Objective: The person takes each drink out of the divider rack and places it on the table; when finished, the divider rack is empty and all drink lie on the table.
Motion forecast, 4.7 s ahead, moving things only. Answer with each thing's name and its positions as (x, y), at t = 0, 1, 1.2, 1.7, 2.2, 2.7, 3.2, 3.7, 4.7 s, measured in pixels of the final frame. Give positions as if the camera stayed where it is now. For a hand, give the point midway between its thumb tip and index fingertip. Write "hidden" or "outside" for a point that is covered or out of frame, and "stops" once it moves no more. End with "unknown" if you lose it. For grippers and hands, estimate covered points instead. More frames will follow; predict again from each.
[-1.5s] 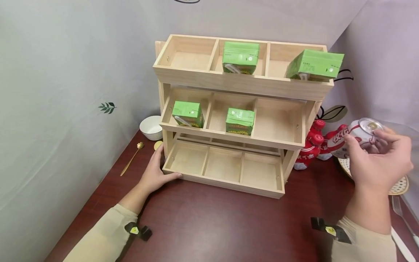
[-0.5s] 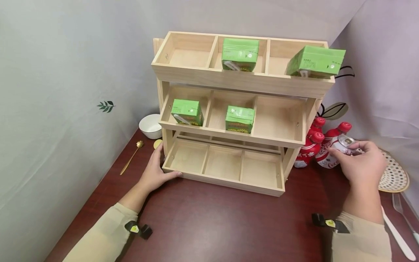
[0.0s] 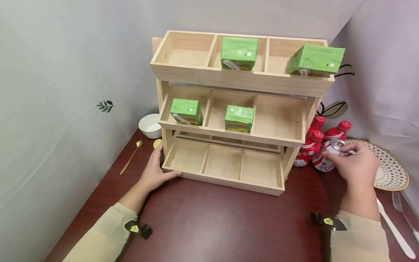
right hand: (336, 152) (333, 155) (334, 153) (352, 138) (362, 128) (323, 128) (299, 125) (269, 123) (247, 120)

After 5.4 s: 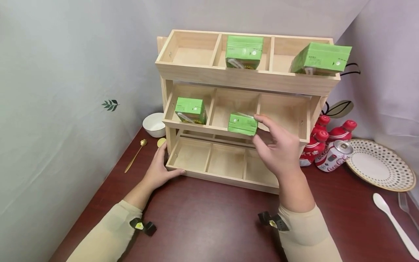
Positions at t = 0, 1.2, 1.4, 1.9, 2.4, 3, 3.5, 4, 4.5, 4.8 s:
green tea carton: (243, 124) (257, 126) (266, 127) (295, 124) (309, 136) (328, 151) (316, 166) (318, 170) (312, 172) (312, 171)
right hand: (255, 124) (274, 127) (285, 128) (316, 127) (332, 139) (350, 154) (335, 164) (331, 167) (326, 170) (324, 170)

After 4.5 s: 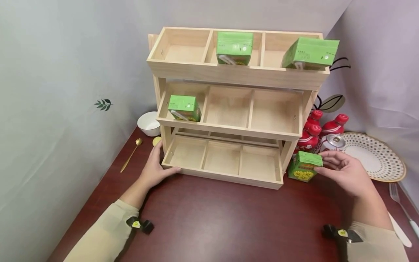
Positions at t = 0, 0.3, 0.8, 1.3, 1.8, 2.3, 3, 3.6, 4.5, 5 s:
right hand: (319, 164) (318, 165) (318, 163) (318, 163) (317, 163) (320, 161) (326, 143) (299, 140) (243, 128) (216, 122)

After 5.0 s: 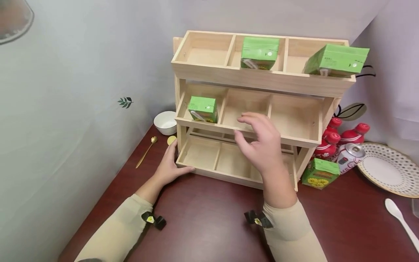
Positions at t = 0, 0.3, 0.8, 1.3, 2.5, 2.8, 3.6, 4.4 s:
green tea carton: (203, 109) (203, 109) (203, 109) (203, 109) (207, 116) (210, 118) (220, 122) (259, 140)
right hand: (236, 124) (223, 120) (207, 115) (203, 108) (212, 118) (217, 121) (231, 125) (274, 146)

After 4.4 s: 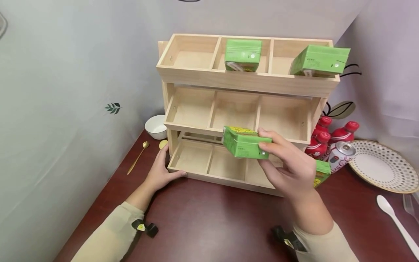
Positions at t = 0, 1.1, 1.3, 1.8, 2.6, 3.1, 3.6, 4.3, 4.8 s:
green tea carton: (246, 143) (295, 160) (305, 163) (337, 160) (365, 162) (361, 167) (350, 174) (345, 178) (346, 177)
right hand: (258, 149) (312, 169) (322, 174) (356, 171) (388, 168) (380, 169) (363, 173) (358, 178) (358, 178)

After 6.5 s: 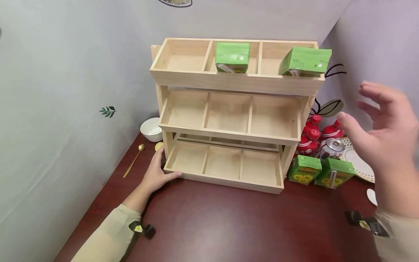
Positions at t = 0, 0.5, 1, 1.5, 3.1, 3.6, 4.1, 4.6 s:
green tea carton: (305, 62) (305, 62) (304, 65) (311, 68) (342, 154) (321, 182) (310, 193) (309, 190)
right hand: (352, 102) (328, 66) (318, 61) (328, 65) (365, 160) (334, 188) (319, 193) (319, 189)

